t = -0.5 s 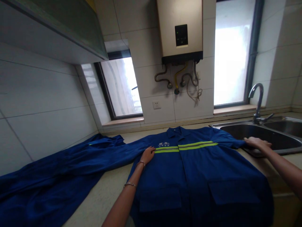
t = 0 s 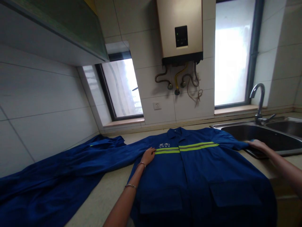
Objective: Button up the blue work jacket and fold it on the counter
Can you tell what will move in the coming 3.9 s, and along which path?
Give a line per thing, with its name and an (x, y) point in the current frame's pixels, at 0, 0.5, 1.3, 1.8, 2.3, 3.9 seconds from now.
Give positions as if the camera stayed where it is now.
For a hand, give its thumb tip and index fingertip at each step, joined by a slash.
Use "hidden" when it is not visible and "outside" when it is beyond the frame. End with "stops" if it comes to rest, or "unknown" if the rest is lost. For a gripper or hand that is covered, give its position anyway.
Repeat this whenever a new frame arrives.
blue work jacket with reflective stripes: (190, 172) (190, 171) (189, 173) (189, 172) (187, 170) (185, 167)
left hand: (154, 152)/(157, 149) (154, 152)/(157, 149) (151, 147)/(151, 155) (149, 166)/(145, 169) (154, 161)/(151, 164) (164, 148)/(162, 142)

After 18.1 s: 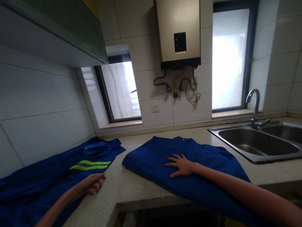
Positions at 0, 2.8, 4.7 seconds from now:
blue work jacket with reflective stripes: (186, 167) (254, 161) (254, 161)
blue work jacket with reflective stripes: (65, 177) (138, 170) (137, 172)
left hand: (105, 174)/(105, 179) (153, 171)/(156, 163) (146, 135)/(146, 137)
right hand: (174, 179)/(166, 165) (215, 169)/(209, 162) (176, 169)/(169, 162)

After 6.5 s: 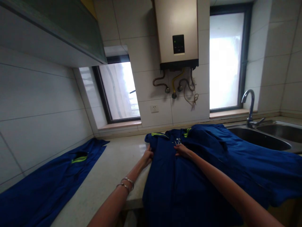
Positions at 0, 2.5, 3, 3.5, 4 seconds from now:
blue work jacket with reflective stripes: (175, 173) (172, 173) (168, 170) (162, 162) (163, 160)
left hand: (155, 153)/(155, 143) (141, 158)/(141, 160) (140, 155)/(142, 154) (140, 157)/(142, 153) (141, 154)/(143, 153)
right hand: (173, 147)/(174, 149) (212, 214)/(213, 213) (167, 141)/(167, 141) unknown

